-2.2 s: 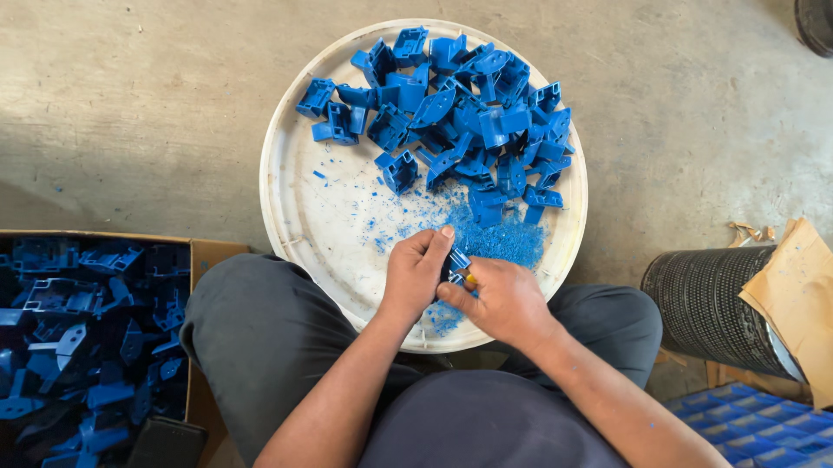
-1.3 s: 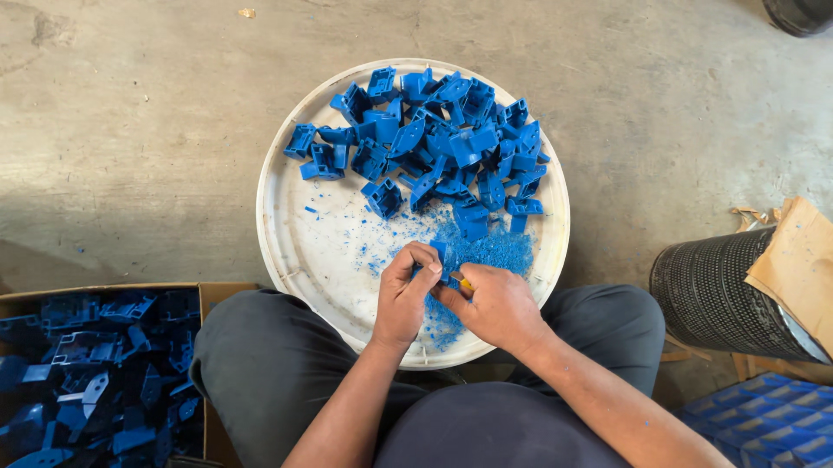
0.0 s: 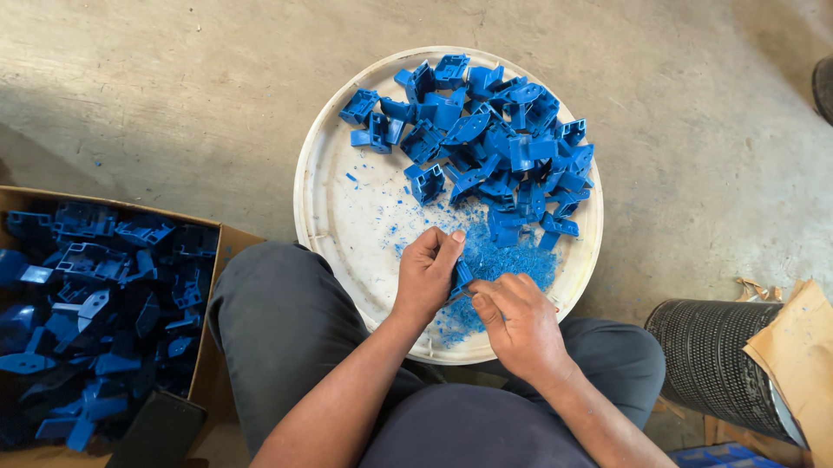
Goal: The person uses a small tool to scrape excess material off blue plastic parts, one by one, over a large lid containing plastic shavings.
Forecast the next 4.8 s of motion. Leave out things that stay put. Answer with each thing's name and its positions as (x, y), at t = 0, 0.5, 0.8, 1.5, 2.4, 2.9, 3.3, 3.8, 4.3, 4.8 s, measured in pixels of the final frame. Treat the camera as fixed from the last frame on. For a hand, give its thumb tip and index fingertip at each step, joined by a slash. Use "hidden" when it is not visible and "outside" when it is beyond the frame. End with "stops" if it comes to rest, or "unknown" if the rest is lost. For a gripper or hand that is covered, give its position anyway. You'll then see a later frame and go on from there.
small yellow-handled scraping tool: (479, 291) (488, 291) (487, 292) (513, 268) (495, 288) (488, 292) (484, 299) (483, 298) (478, 301) (479, 303)
left hand: (460, 235)/(450, 262) (465, 237)/(449, 266) (464, 236)/(449, 267) (458, 234)/(458, 258) (476, 248)/(467, 269) (479, 249)/(467, 273) (476, 246)/(465, 270) (475, 246)/(462, 270) stops
right hand: (474, 298)/(471, 288) (472, 299)/(473, 288) (470, 298)/(476, 282) (511, 275)/(504, 261) (453, 322)/(488, 289) (448, 330)/(487, 294) (449, 321)/(485, 302) (446, 323)/(487, 303) (445, 319)/(480, 305) (446, 318)/(482, 308)

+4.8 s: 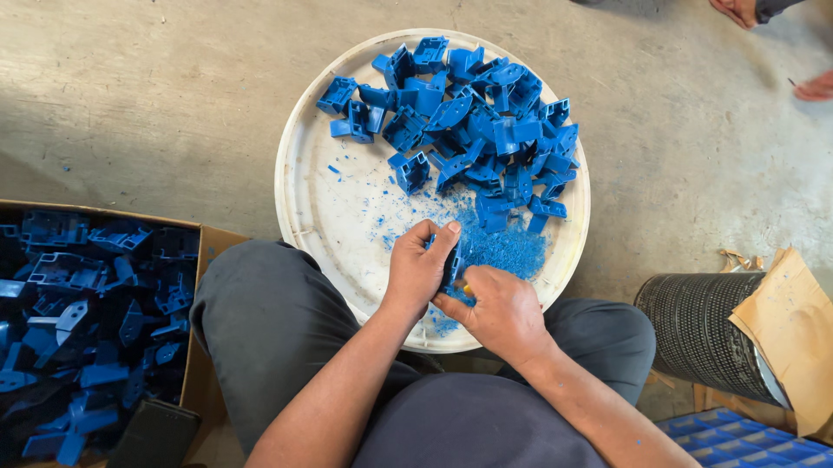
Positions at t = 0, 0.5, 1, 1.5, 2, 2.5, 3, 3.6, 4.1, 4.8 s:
small yellow-handled scraping tool: (467, 289) (469, 287) (470, 285) (467, 294) (475, 277) (469, 286) (492, 255) (482, 267) (474, 277) (472, 276)
left hand: (456, 227)/(448, 255) (455, 227)/(448, 254) (451, 225)/(446, 251) (435, 220)/(432, 248) (422, 217)/(433, 238) (422, 215)/(425, 242) (447, 226)/(446, 249) (442, 222)/(439, 246) stops
right hand: (434, 305)/(471, 293) (433, 306)/(473, 293) (433, 303)/(473, 291) (434, 300)/(476, 301) (445, 277)/(473, 290) (449, 283)/(468, 292) (471, 251)/(480, 255) (462, 298)/(470, 299) (443, 297)/(466, 274) (443, 294)/(468, 273)

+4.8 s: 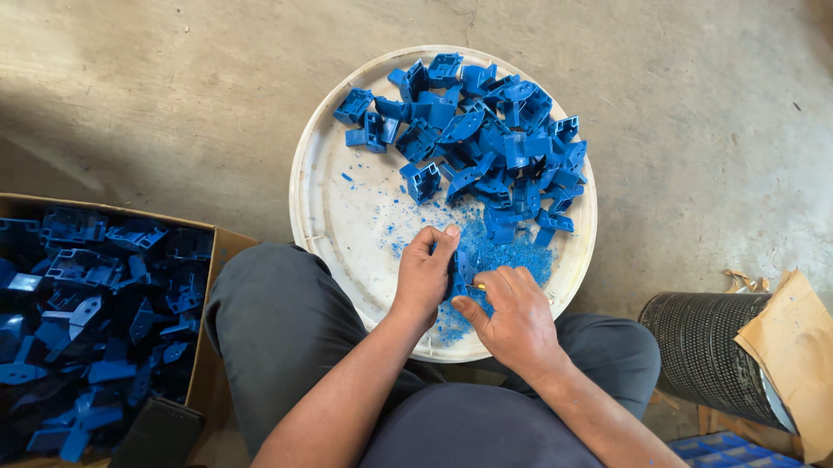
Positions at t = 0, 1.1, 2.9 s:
blue plastic part: (462, 272) (456, 272) (466, 249)
small yellow-handled scraping tool: (480, 286) (489, 293) (502, 277)
left hand: (454, 229)/(449, 254) (457, 232)/(450, 253) (460, 240)/(461, 237)
right hand: (451, 304)/(476, 283) (460, 301)/(476, 302) (483, 282)/(484, 281)

